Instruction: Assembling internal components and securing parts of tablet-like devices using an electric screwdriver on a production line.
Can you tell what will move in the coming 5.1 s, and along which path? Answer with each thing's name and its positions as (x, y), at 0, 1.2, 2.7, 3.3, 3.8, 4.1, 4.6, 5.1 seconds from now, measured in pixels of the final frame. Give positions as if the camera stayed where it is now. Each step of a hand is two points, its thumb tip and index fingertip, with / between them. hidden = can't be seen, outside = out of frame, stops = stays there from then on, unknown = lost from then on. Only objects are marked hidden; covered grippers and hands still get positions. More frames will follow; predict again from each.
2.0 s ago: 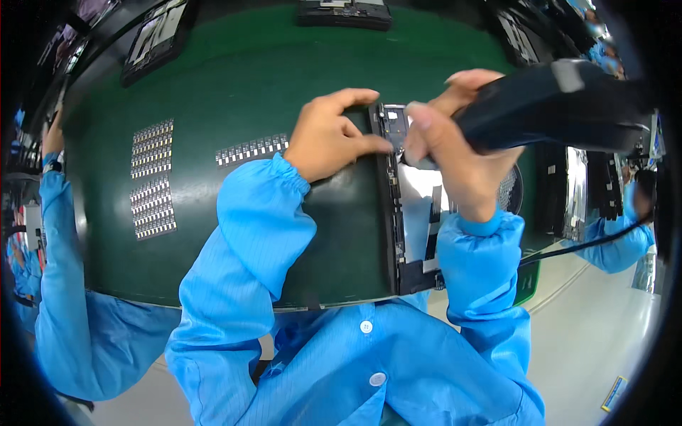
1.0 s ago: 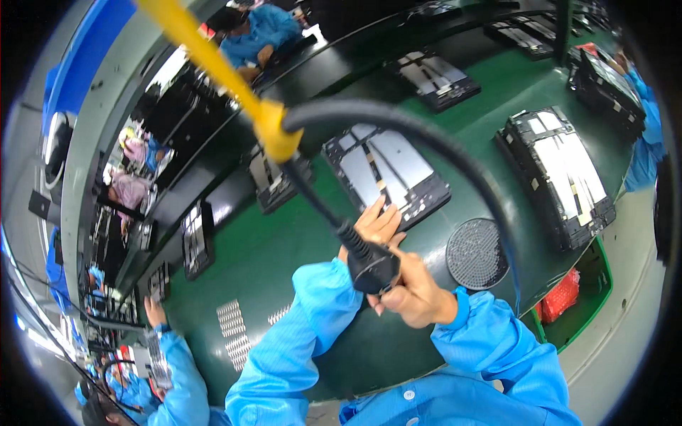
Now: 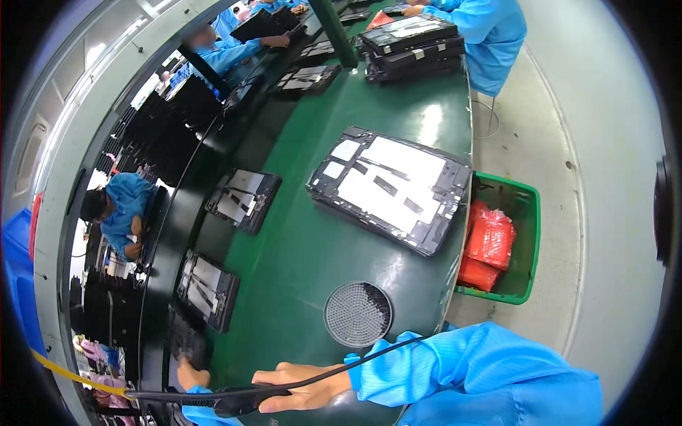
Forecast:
black electric screwdriver: (247, 399) (296, 289) (297, 266) (327, 250) (302, 312) (293, 327) (268, 375) (246, 378)
open tablet with silver panel: (188, 335) (305, 384) (349, 369) (351, 358) stops
short strip of metal brackets: outside outside outside outside (281, 421) (279, 418) outside outside
left hand: (197, 369)/(183, 356) (387, 416)/(341, 394) (257, 362)/(264, 363) (304, 411)/(296, 412) outside outside (295, 417)/(290, 412) (303, 398)/(301, 396)
right hand: (265, 411)/(265, 394) (310, 301)/(280, 291) (307, 282)/(285, 277) (342, 253)/(300, 241) (345, 315)/(266, 296) (329, 333)/(258, 311) (293, 381)/(239, 362) (256, 400)/(247, 375)

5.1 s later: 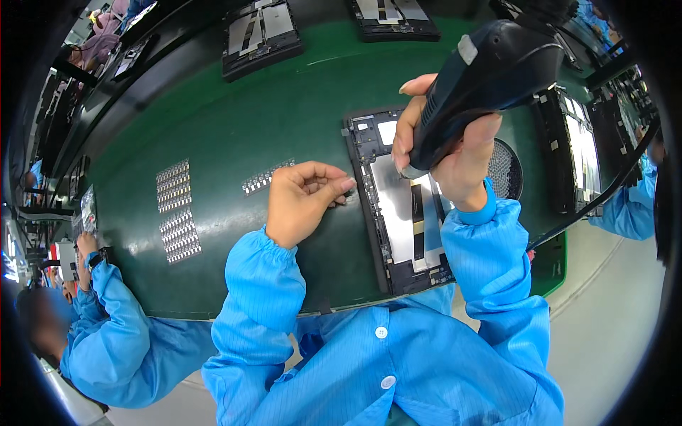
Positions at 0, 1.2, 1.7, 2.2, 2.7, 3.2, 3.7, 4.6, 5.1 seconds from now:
black electric screwdriver: (474, 91) (456, 90) (457, 107) (466, 102) (571, 128) (561, 122) (499, 79) (436, 84) (441, 93)
left hand: (349, 182)/(345, 177) (370, 180)/(355, 168) (366, 177)/(356, 168) (357, 182)/(344, 173) (355, 187)/(337, 181) (340, 185)/(334, 183) (351, 179)/(349, 181) (353, 181)/(354, 181) (356, 176)/(354, 180)
right hand: (512, 129)/(401, 88) (343, 153)/(364, 93) (340, 159)/(362, 118) (345, 166)/(363, 110) (504, 121)/(525, 106) (493, 117)/(512, 105) (367, 132)/(400, 77) (327, 149)/(345, 108) (340, 148)/(359, 96)

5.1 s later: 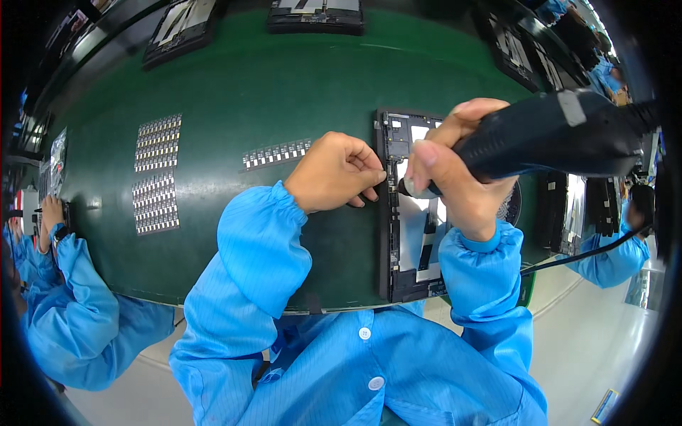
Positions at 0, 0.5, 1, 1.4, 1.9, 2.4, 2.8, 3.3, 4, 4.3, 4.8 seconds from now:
black electric screwdriver: (533, 136) (525, 137) (522, 135) (568, 169) (503, 157) (468, 124) (465, 123) (586, 173) (572, 167) (580, 182) (585, 194)
open tablet with silver panel: (422, 208) (422, 208) (412, 211) (411, 197) (410, 0) outside stops
open tablet with silver panel: (315, 13) (315, 13) (315, 13) (315, 13) (315, 13) outside outside (446, 183) (455, 182) (444, 178) (441, 184)
left hand: (382, 175)/(376, 178) (379, 176)/(373, 180) (411, 306)/(419, 287) (397, 287)/(414, 271) (344, 55)/(364, 26) (227, 16)/outside (190, 4)/outside (382, 286)/(398, 255) (402, 284)/(412, 272) (418, 289)/(428, 262) (258, 173)/(246, 158)
right hand: (419, 149)/(452, 105) (398, 155)/(434, 122) (395, 159)/(432, 122) (438, 176)/(492, 118) (457, 166)/(489, 112) (450, 153)/(472, 100) (451, 148)/(472, 131) (546, 151)/(557, 147) (533, 149)/(545, 144) (544, 157)/(559, 149) (559, 169)/(575, 150)

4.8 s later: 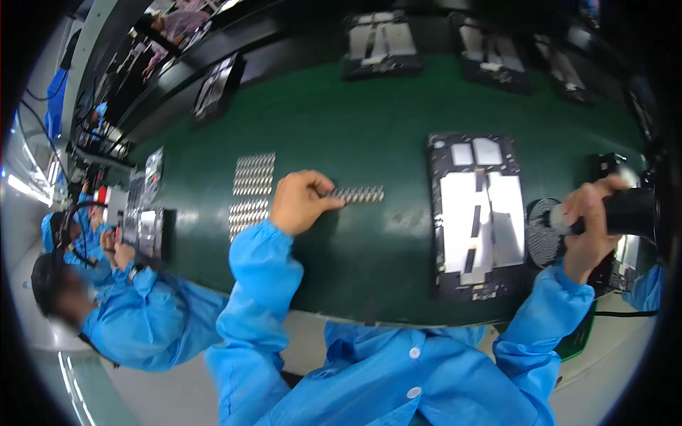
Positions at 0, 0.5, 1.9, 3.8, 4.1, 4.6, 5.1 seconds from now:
black electric screwdriver: (618, 213) (600, 200) (549, 134) (607, 173) (629, 195) (613, 180) (612, 181)
left hand: (337, 203)/(328, 191) (341, 199)/(338, 193) (435, 195)/(431, 192) (432, 191)/(421, 188) (426, 182)/(415, 177) (420, 185)/(408, 190) (414, 185)/(411, 189)
right hand: (589, 190)/(606, 167) (553, 187)/(583, 155) (465, 143)/(486, 120) (500, 167)/(533, 131) (589, 175)/(603, 170) (568, 169)/(582, 162) (567, 169)/(581, 162)

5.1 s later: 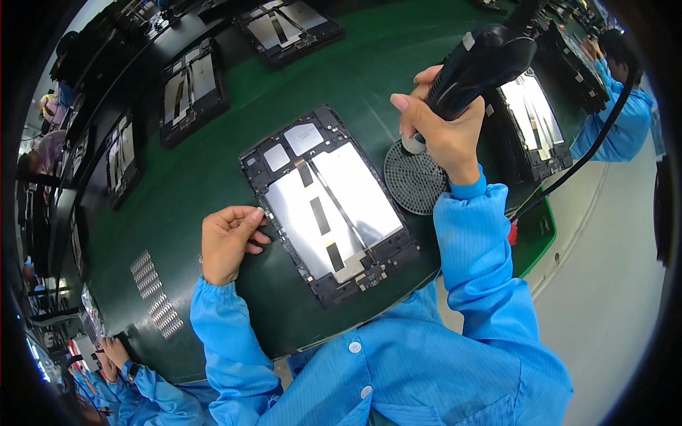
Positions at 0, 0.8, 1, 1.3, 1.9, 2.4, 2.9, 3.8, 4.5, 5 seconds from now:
black electric screwdriver: (469, 75) (323, 77) (227, 98) (231, 95) (226, 111) (481, 197) (505, 268) (383, 139) (394, 137) (393, 152)
open tablet with silver panel: (328, 204) (328, 204) (328, 204) (328, 204) (328, 204) (328, 204) (317, 209) (106, 189) (113, 163) (113, 163)
open tablet with silver panel: (192, 91) (192, 91) (192, 91) (192, 91) (192, 91) (192, 91) (192, 91) (192, 91) (157, 103) (117, 131)
left hand: (259, 212)/(261, 214) (302, 230)/(273, 208) (300, 232)/(272, 211) (300, 236)/(271, 213) (298, 235)/(271, 214) (290, 280)/(282, 256) (312, 273)/(306, 249) (98, 208)/(94, 204) (159, 165)/(161, 124) (96, 194)/(90, 174)
right hand: (397, 100)/(414, 80) (250, 145)/(259, 98) (197, 179)/(199, 146) (201, 168)/(201, 133) (200, 187)/(202, 160) (414, 282)/(419, 221) (467, 327)/(451, 289) (328, 232)/(320, 152) (333, 228)/(323, 124) (314, 224)/(300, 151)

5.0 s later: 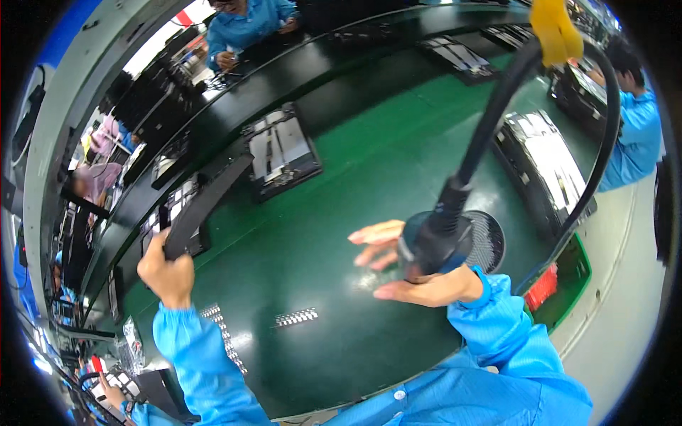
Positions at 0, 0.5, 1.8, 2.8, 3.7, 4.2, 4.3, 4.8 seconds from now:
black electric screwdriver: (435, 243) (533, 167) (511, 188) (365, 231) (322, 215) (322, 218) (381, 202) (510, 171)
open tablet with silver panel: (208, 204) (378, 278) (378, 287) stops
left hand: (173, 247)/(169, 229) (385, 359)/(377, 330) (284, 319)/(278, 318) (332, 274)/(326, 278) (333, 275)/(330, 279) (331, 275)/(330, 278) (332, 277)/(329, 281) (309, 242)/(313, 240)
right hand: (377, 295)/(369, 243) (479, 197)/(486, 175) (486, 186)/(490, 161) (309, 277)/(316, 237) (285, 269)/(285, 244) (286, 278)/(286, 252) (310, 266)/(310, 223) (454, 191)/(468, 171)

